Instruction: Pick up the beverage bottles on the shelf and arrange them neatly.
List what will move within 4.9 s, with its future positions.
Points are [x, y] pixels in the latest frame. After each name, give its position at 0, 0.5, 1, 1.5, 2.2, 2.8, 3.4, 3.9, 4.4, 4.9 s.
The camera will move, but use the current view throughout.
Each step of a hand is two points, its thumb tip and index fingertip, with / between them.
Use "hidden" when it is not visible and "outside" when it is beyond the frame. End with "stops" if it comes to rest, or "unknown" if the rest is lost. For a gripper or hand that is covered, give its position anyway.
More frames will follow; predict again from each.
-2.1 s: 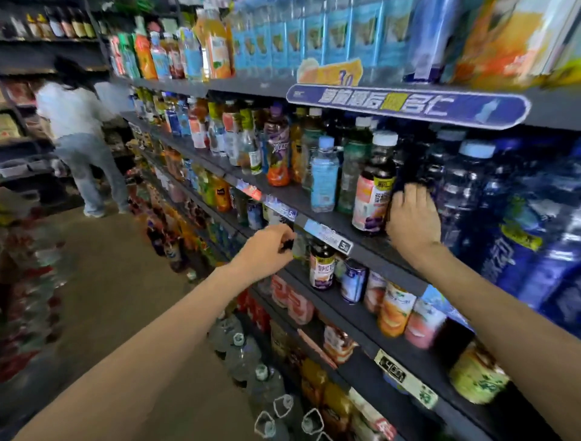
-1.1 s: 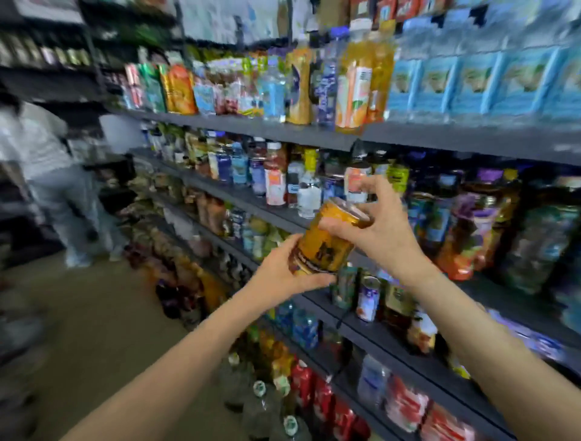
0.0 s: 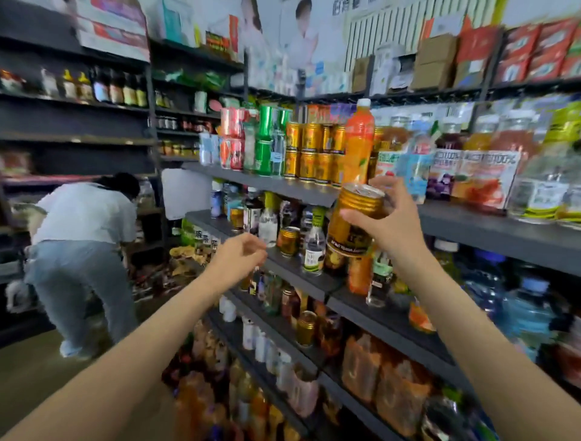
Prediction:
gold drink can: [354, 220] [292, 162] [299, 166] [330, 129] [332, 136] stops
clear SODA bottle with black cap: [278, 150] [278, 150] [278, 150] [278, 150] [276, 150] [309, 155] outside outside outside outside
left hand: [266, 250]/[268, 247] [235, 191]/[242, 187] [268, 170]/[276, 164] [272, 170]/[279, 157] [267, 163]/[267, 151] [301, 173]/[305, 162] outside outside outside outside
right hand: [339, 207]/[367, 182] [280, 152]/[297, 138] [284, 176]/[310, 142] [315, 136]/[343, 110] [263, 154]/[282, 143] [295, 168]/[315, 145] outside outside outside outside

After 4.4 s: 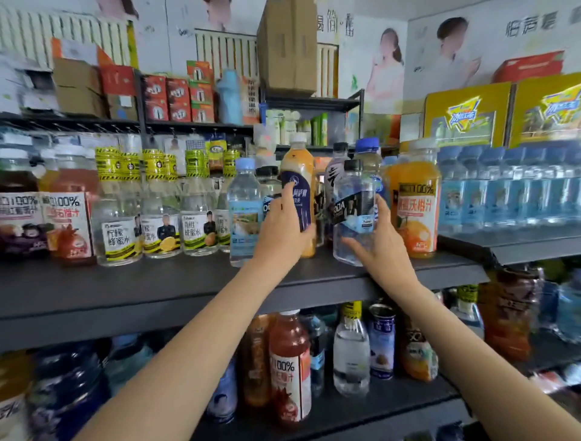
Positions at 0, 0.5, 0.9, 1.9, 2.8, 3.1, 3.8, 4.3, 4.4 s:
clear SODA bottle with black cap: [353, 212] [355, 212] [341, 212] [281, 208] [281, 208] hidden hidden hidden hidden
milk tea bottle with purple label: [298, 195] [297, 196] [260, 200] [249, 197] [247, 204] [247, 204] hidden hidden hidden
blue almond milk can: [223, 391] [223, 391] [223, 391] [223, 391] [205, 375] outside hidden hidden hidden
left hand: [312, 221]/[291, 178] [316, 225]/[277, 189] [285, 237]/[251, 200] [268, 248]/[233, 203] outside/[65, 395] outside unknown
right hand: [342, 238]/[376, 193] [350, 235]/[378, 191] [338, 237]/[360, 191] [266, 255]/[268, 231] [194, 393]/[198, 360] outside unknown

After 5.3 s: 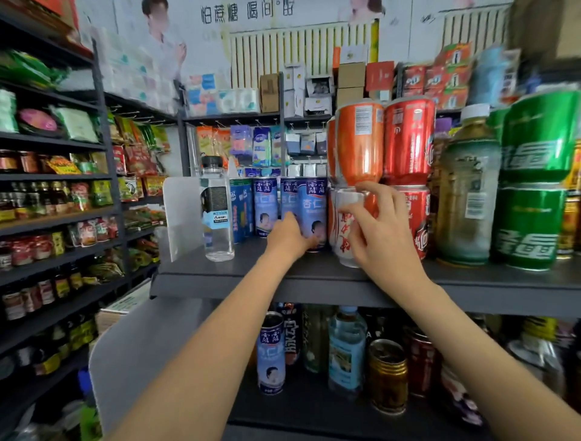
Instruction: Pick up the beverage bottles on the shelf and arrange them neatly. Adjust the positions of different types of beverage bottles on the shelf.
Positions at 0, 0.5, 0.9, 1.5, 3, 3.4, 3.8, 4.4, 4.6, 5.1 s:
blue almond milk can: [271, 353] [271, 353] [270, 351] [279, 224] hidden hidden hidden hidden hidden hidden
clear SODA bottle with black cap: [216, 209] [216, 209] [216, 209] [216, 209] [293, 197] outside hidden outside outside outside
left hand: [320, 237]/[298, 224] [265, 255]/[270, 255] [241, 269]/[250, 262] [241, 268]/[250, 263] [298, 237]/[267, 184] outside outside outside outside outside
right hand: [358, 221]/[348, 210] [301, 339]/[292, 324] [257, 357]/[264, 324] [261, 211]/[279, 170] [325, 220]/[328, 191] outside unknown

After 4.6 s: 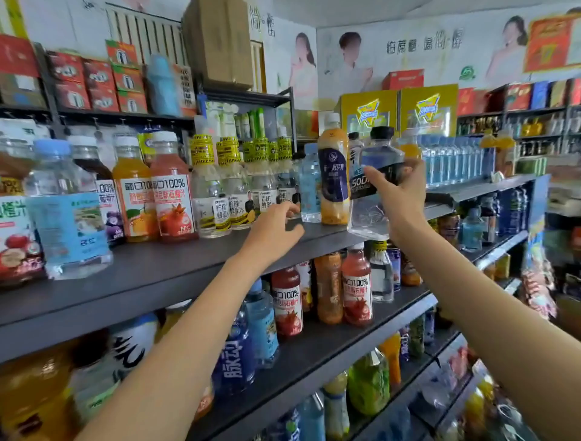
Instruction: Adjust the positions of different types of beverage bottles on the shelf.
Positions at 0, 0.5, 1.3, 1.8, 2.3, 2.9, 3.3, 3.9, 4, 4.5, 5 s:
milk tea bottle with purple label: [334, 171] [333, 170] [333, 171] [329, 172] [304, 174] [279, 175] [280, 182] stops
clear SODA bottle with black cap: [375, 185] [367, 179] [360, 181] [343, 181] stops
water bottle with blue label and cap: [310, 185] hidden hidden hidden [326, 181] [336, 181] [429, 155] [443, 162] [443, 163] [437, 163] [458, 158]
left hand: [301, 222]/[299, 207] [360, 210]/[310, 187] [354, 211]/[323, 193] [347, 215]/[321, 203] [331, 211]/[309, 201] [297, 203]/[282, 191] [383, 182]/[379, 160] [418, 182]/[413, 163] [419, 181]/[414, 161] [420, 186]/[398, 162] [426, 187]/[410, 161]
right hand: [363, 165]/[396, 159] [365, 169]/[382, 159] [359, 196]/[369, 177] [352, 198]/[353, 187] [334, 181]/[328, 171] [323, 183]/[343, 137] [419, 146]/[449, 117] [434, 167]/[446, 138] [435, 168]/[447, 139] [431, 167]/[443, 143] [454, 167]/[449, 153]

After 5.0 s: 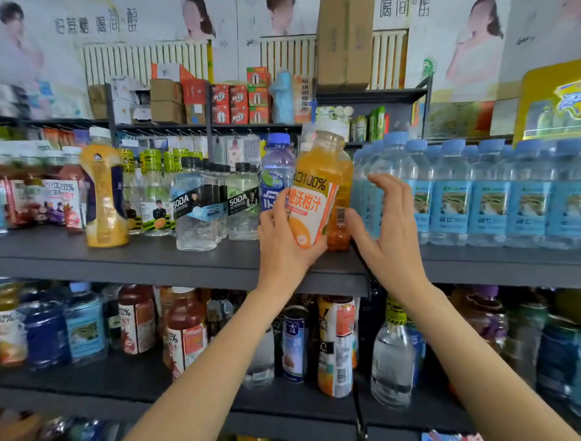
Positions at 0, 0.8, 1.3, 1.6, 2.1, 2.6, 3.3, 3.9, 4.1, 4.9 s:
orange juice bottle with white cap: [317, 186] [16, 187] outside [18, 194] [11, 191] [53, 191] stops
water bottle with blue label and cap: outside outside outside outside outside outside outside [224, 200] [314, 207] [436, 194]
left hand: [328, 234]/[286, 186] outside outside outside outside outside outside [179, 239]/[197, 223] [223, 241]/[241, 218] [365, 254]/[382, 215]
right hand: [345, 207]/[364, 177] outside/[30, 122] outside/[0, 155] outside/[20, 163] outside [34, 206]/[39, 164] outside [204, 210]/[236, 158] [287, 217]/[340, 172] [431, 228]/[448, 195]

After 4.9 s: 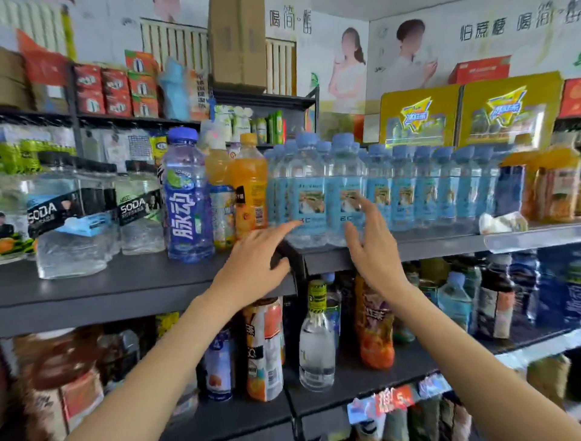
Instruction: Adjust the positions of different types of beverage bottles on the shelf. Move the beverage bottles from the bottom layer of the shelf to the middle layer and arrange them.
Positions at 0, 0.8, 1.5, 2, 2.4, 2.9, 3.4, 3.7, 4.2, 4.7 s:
clear bottle with yellow neck wrap: [317, 338] [317, 338] [317, 338] [323, 338] [233, 316] outside outside outside outside outside
left hand: [289, 252]/[302, 212] [198, 387]/[204, 357] [230, 413]/[244, 361] [261, 401]/[275, 351] [120, 380]/[133, 338] outside outside outside outside outside
right hand: [343, 222]/[354, 191] [251, 363]/[275, 321] [296, 352]/[309, 322] [308, 358]/[335, 322] [211, 374]/[244, 295] outside outside outside outside outside

